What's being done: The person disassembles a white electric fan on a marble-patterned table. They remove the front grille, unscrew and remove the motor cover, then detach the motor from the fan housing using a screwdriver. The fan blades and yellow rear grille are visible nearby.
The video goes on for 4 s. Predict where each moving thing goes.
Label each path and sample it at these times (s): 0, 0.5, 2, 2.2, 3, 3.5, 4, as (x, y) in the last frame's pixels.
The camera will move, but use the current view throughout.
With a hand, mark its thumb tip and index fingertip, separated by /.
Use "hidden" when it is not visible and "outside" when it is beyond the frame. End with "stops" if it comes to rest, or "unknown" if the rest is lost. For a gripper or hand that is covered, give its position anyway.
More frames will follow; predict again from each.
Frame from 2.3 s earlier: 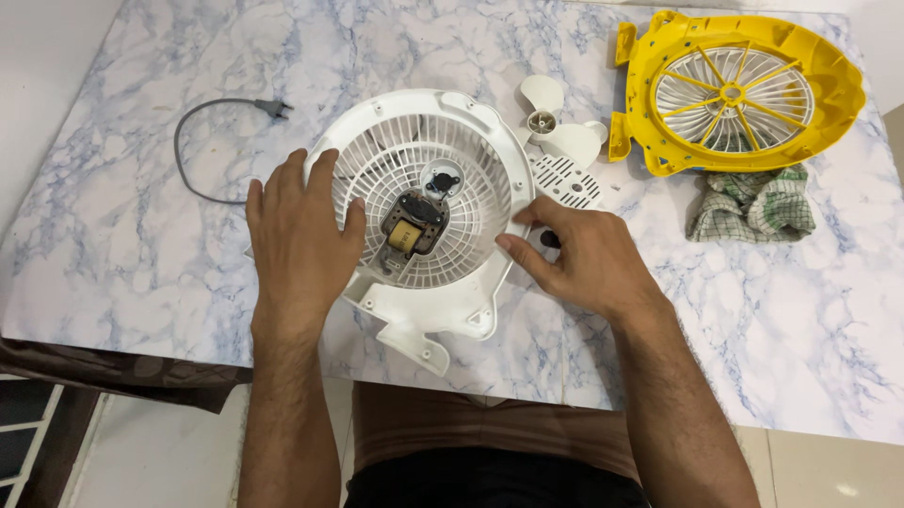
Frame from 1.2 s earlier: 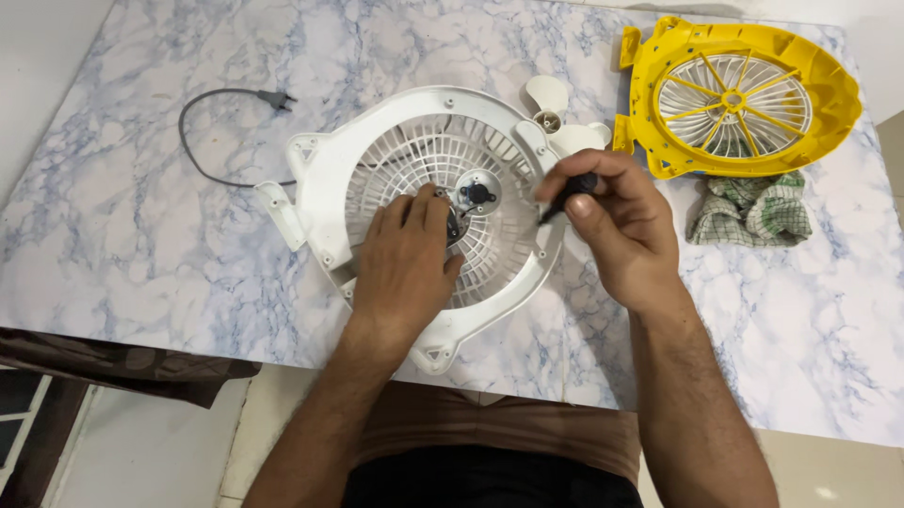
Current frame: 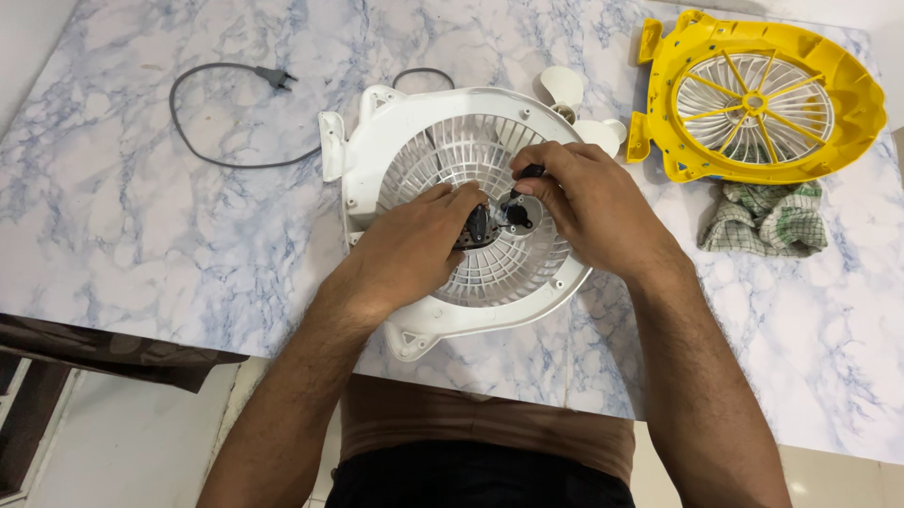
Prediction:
right hand: (522, 188)/(520, 168) (525, 186)/(524, 166) (516, 204)/(500, 163) (518, 206)/(496, 168) (519, 197)/(497, 166) stops

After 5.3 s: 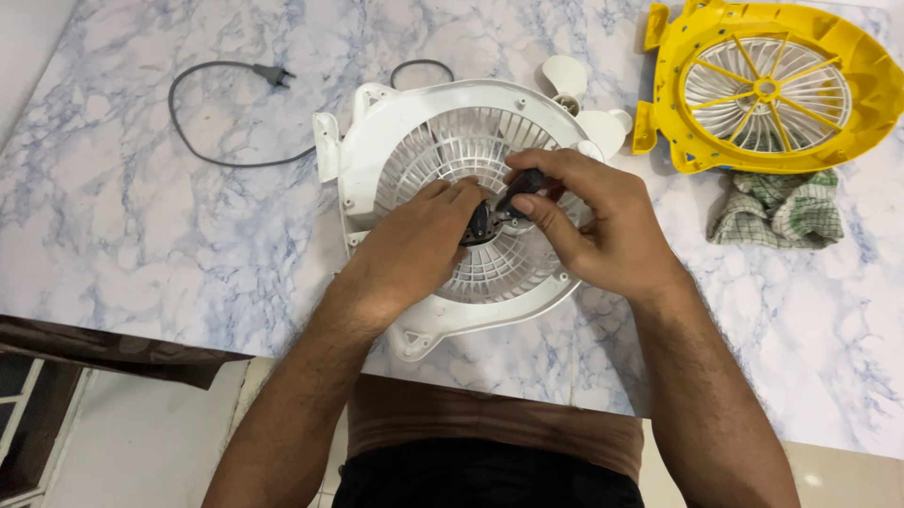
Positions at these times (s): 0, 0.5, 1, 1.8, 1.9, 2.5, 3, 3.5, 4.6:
metal fan motor: (477, 223) (480, 226) (473, 230) (464, 220) (462, 220) (463, 220) (472, 220) (470, 216) (479, 169)
black-handled screwdriver: (520, 188) (503, 198) (485, 214) (485, 215) (486, 218) (482, 221) (499, 208) (557, 153) (544, 201)
left hand: (464, 251)/(474, 202) (464, 252)/(477, 200) (470, 250)/(478, 187) (475, 243)/(476, 210) (483, 242)/(473, 210) (477, 244)/(472, 206) (475, 243)/(466, 216) (478, 246)/(467, 188) (488, 222)/(455, 149)
right hand: (521, 210)/(515, 163) (501, 222)/(496, 177) (482, 236)/(476, 193) (493, 230)/(469, 196) (482, 251)/(469, 202) (488, 245)/(466, 207) (500, 226)/(476, 191) (570, 156)/(582, 103) (484, 229)/(500, 143)

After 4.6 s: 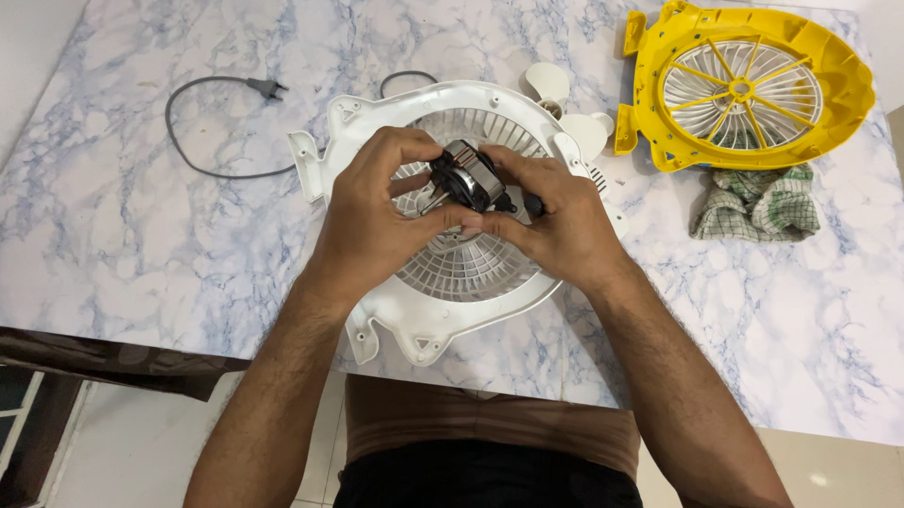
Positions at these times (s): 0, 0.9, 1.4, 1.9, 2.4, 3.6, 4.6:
white fan housing with grille: (452, 210) (461, 220) (450, 194) (401, 198) (403, 212) (384, 155) (360, 150)
metal fan motor: (466, 175) (474, 216) (432, 179) (418, 170) (403, 198) (405, 212) (411, 207)
black-handled screwdriver: (530, 203) (544, 187) (557, 170) (498, 220) (520, 213) (476, 200) (476, 201)
left hand: (476, 225)/(443, 156) (482, 253)/(464, 187) (443, 209)/(429, 149) (445, 190)/(403, 133) (433, 220)/(374, 163) (433, 220)/(385, 172) (441, 214)/(389, 171)
right hand: (473, 233)/(485, 150) (513, 236)/(504, 150) (529, 172)/(538, 168) (483, 218)/(484, 214) (493, 236)/(509, 205) (487, 216)/(474, 190) (492, 216)/(481, 193)

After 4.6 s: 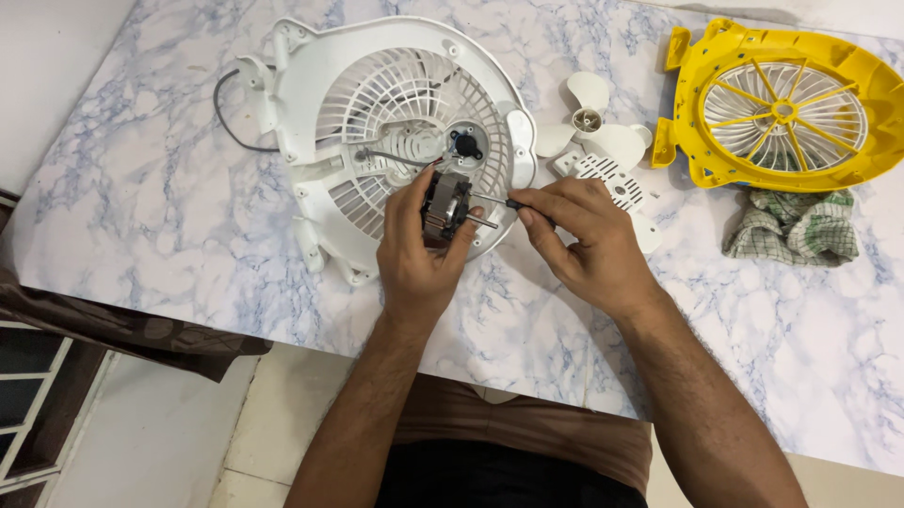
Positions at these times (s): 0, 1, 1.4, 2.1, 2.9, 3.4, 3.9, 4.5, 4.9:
metal fan motor: (446, 206) (456, 217) (456, 217) (461, 217) stops
left hand: (476, 215)/(429, 168) (485, 223)/(441, 179) (487, 225)/(437, 183) (491, 227)/(444, 184) stops
right hand: (527, 221)/(518, 197) (531, 225)/(520, 203) (525, 224)/(528, 201) (527, 230)/(530, 209) (527, 222)/(523, 206) (529, 232)/(516, 206) (530, 235)/(505, 195) stops

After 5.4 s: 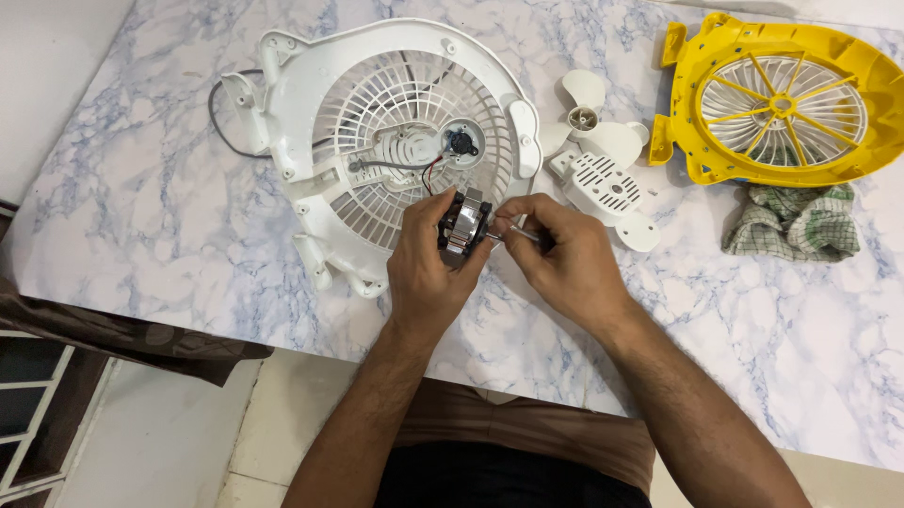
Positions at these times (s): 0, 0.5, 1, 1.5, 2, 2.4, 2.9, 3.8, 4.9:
metal fan motor: (465, 223) (470, 225) (469, 225) (467, 223) (468, 223) (470, 222) (467, 222) (467, 223) (448, 200)
long metal screw: (493, 216) (498, 216) (499, 215) (500, 215) (501, 213) (501, 216) (500, 214) (505, 218) (545, 223)
left hand: (491, 241)/(450, 190) (493, 242)/(454, 196) (491, 243)/(454, 191) (491, 242)/(454, 190) (491, 241)/(456, 191) (491, 242)/(456, 190) (490, 240)/(453, 189) (490, 244)/(453, 191) (465, 218)/(428, 165)
right hand: (505, 232)/(503, 212) (502, 227)/(503, 217) (503, 228)/(507, 216) (504, 231)/(510, 212) (504, 230)/(509, 203) (508, 234)/(506, 219) (506, 230)/(504, 208) (502, 233)/(500, 204) (564, 235)/(548, 221)

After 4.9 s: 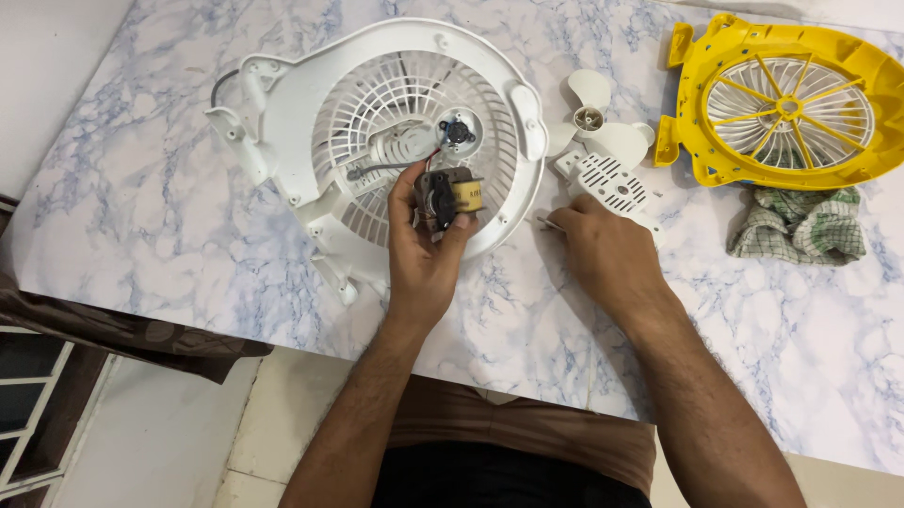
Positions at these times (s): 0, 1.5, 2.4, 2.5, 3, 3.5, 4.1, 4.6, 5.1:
white fan housing with grille: (400, 148) (414, 148) (415, 144) (413, 147) (411, 142) (414, 146) (419, 149) (418, 150) (426, 147)
metal fan motor: (449, 198) (477, 220) (479, 225) (477, 227) (468, 221) (443, 214) (442, 215) (436, 214) (445, 219)
black-handled screwdriver: hidden (549, 234) (552, 246) (551, 248) (544, 209) (505, 213) (495, 218) (496, 221) (507, 237)
left hand: (466, 217)/(428, 163) (482, 232)/(465, 195) (503, 255)/(464, 187) (511, 262)/(464, 189) (497, 236)/(455, 184) (475, 223)/(431, 168) (476, 220)/(433, 176) (463, 217)/(421, 170) (470, 222)/(433, 175)
right hand: (565, 233)/(549, 219) (512, 248)/(502, 230) (505, 239)/(529, 229) (500, 241)/(526, 233) (545, 226)/(528, 169) (524, 239)/(510, 223) (514, 246)/(500, 224) (511, 243)/(503, 213) (510, 253)/(490, 222)

